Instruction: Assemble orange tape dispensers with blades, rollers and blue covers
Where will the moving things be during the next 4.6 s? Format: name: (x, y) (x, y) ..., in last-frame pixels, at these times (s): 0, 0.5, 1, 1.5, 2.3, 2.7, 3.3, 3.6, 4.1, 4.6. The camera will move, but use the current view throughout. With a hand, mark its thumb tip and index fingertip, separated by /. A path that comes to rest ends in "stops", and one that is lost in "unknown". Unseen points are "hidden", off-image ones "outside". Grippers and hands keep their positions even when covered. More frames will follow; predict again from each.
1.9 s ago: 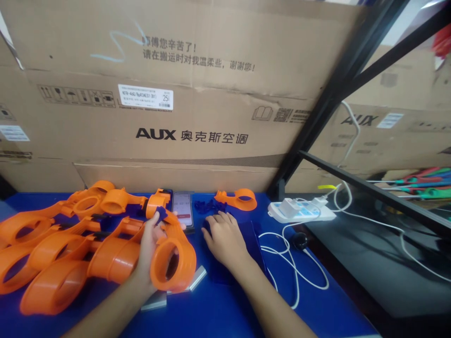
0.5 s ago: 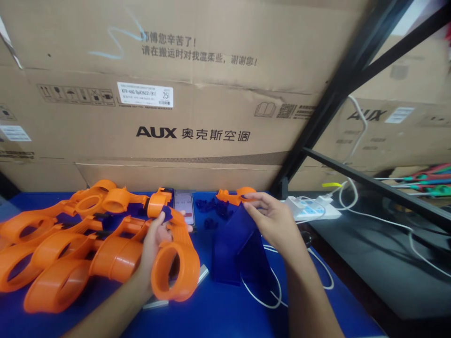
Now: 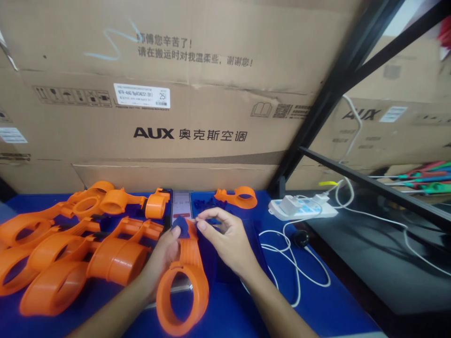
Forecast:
orange tape dispenser: (175, 264) (177, 264) (187, 252) (186, 248) (167, 217) (165, 217) (154, 220) (188, 242) (182, 247) (194, 231)
translucent blue cover: (211, 235) (193, 229) (193, 225) (194, 223) (190, 234) (188, 233) (186, 228) (194, 207) (186, 217) (196, 207)
right hand: (197, 220)/(199, 219) (185, 236)/(180, 215) (188, 230)/(184, 213) (190, 229)/(190, 209) (188, 239)/(190, 212) (187, 241)/(189, 212) (189, 239)/(193, 205) (203, 214)/(196, 224) (193, 219)/(182, 228) (205, 212)/(200, 201)

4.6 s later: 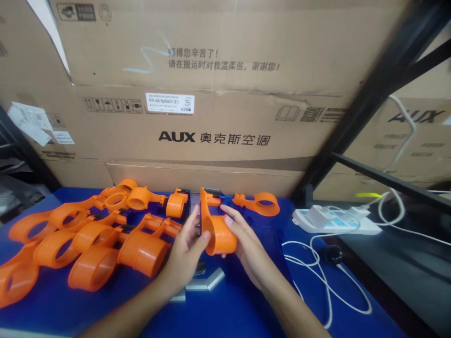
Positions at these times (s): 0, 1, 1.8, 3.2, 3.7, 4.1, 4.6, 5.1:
orange tape dispenser: (218, 231) (191, 254) (138, 263) hidden (144, 251) stops
orange tape dispenser: (150, 252) (134, 234) (121, 212) (167, 221) (192, 218) (195, 223) (186, 243) (183, 255)
silver metal blade: (215, 279) (215, 279) (215, 279) (215, 279) (215, 279) (215, 279) (213, 277) (215, 230)
left hand: (208, 231)/(199, 206) (142, 215)/(139, 212) (118, 196)/(117, 195) (164, 203)/(160, 203) (190, 203)/(185, 196) (196, 205)/(200, 202) (188, 211)/(185, 214) (188, 214)/(186, 214)
right hand: (226, 215)/(220, 204) (198, 229)/(194, 239) (145, 240)/(150, 249) unknown

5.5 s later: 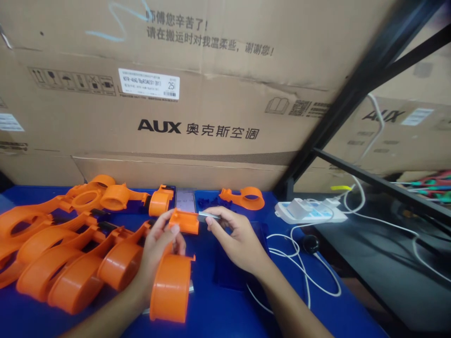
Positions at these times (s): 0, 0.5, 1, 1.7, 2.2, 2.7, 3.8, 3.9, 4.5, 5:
orange tape dispenser: (172, 277) (172, 277) (178, 281) (183, 277) hidden hidden (172, 274) stops
silver metal blade: (209, 216) (208, 214) (205, 218) (188, 212) hidden hidden hidden hidden hidden hidden
black roller: hidden hidden hidden hidden (185, 230) (201, 234) (183, 218) stops
right hand: (208, 217)/(202, 216) (208, 217)/(202, 215) (206, 220)/(199, 211) (206, 225)/(195, 218) (201, 230)/(194, 227) (203, 235)/(202, 233) (211, 223)/(214, 218) (210, 226)/(215, 222) (204, 233)/(206, 228) (206, 234)/(200, 228)

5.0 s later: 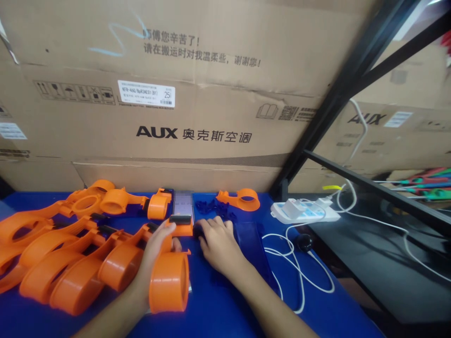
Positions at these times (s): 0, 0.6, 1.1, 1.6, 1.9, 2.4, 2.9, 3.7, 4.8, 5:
orange tape dispenser: (169, 272) (169, 273) (168, 272) (171, 271) (177, 274) (180, 276) (182, 275) (185, 274) (187, 296) (190, 296)
black roller: (180, 220) (180, 220) (179, 220) (178, 220) (181, 221) (178, 222) (176, 221) (174, 221) (186, 230) (187, 229)
small blue end cap: (198, 228) (196, 233) (195, 233) (206, 222) (196, 224) (192, 222) (190, 222) (187, 220) (198, 234) (198, 232)
left hand: (179, 223)/(177, 235) (177, 223)/(174, 234) (175, 222)/(171, 233) (178, 223)/(178, 229) (187, 228)/(183, 222) (187, 228)/(181, 218) (184, 227)/(179, 218) (183, 227)/(178, 218) (196, 237)/(195, 222) (195, 237)/(196, 222)
right hand: (204, 235)/(198, 230) (196, 243)/(196, 235) (199, 242)/(194, 241) (202, 222)/(201, 220) (199, 227)/(197, 219) (202, 233)/(194, 226) (193, 230)/(193, 225) (196, 230)/(188, 225) (202, 221)/(196, 208) (201, 221)/(188, 218)

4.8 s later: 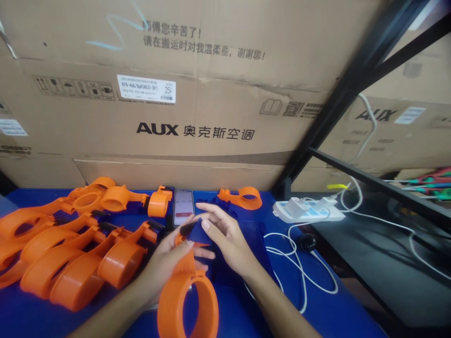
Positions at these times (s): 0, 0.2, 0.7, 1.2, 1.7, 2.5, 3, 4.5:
orange tape dispenser: (187, 294) (190, 294) (182, 291) (173, 271) (175, 270) (192, 286) (184, 279) (168, 226)
translucent blue cover: hidden hidden hidden (227, 266) (222, 257) (209, 235) (200, 235) (195, 239)
small blue end cap: (199, 232) (199, 230) (187, 231) (166, 218) (168, 218) (183, 226) (170, 223) hidden
left hand: (197, 235)/(195, 219) (195, 235)/(197, 220) (193, 231)/(198, 222) (165, 214)/(182, 212) (168, 214)/(182, 211) (183, 224)/(199, 215) (171, 221)/(185, 209) (174, 237)/(168, 206)
right hand: (203, 219)/(197, 205) (201, 219)/(189, 215) (193, 225)/(186, 220) (218, 234)/(221, 229) (208, 230)/(211, 227) (201, 220)/(201, 217) (189, 238)/(182, 213) (189, 252)/(190, 217)

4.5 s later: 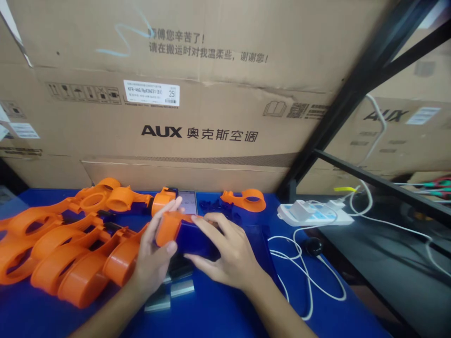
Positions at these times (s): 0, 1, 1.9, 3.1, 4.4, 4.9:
orange tape dispenser: (171, 227) (173, 225) (202, 246) (179, 239) (132, 251) (139, 248)
orange tape dispenser: (85, 275) (85, 275) (85, 275) (92, 278) (85, 245) (101, 244)
translucent blue cover: (197, 240) (194, 242) (191, 222) (171, 221) hidden hidden
black roller: hidden hidden (176, 206) (163, 209) hidden hidden
left hand: (177, 237)/(171, 207) (181, 230)/(168, 216) (186, 228)/(182, 218) (107, 277)/(111, 249) (92, 259)/(82, 280) (112, 257)/(103, 274)
right hand: (191, 253)/(193, 218) (190, 252)/(191, 216) (213, 212)/(195, 220) (189, 240)/(189, 258) (128, 263)/(140, 281) (134, 261)/(138, 287)

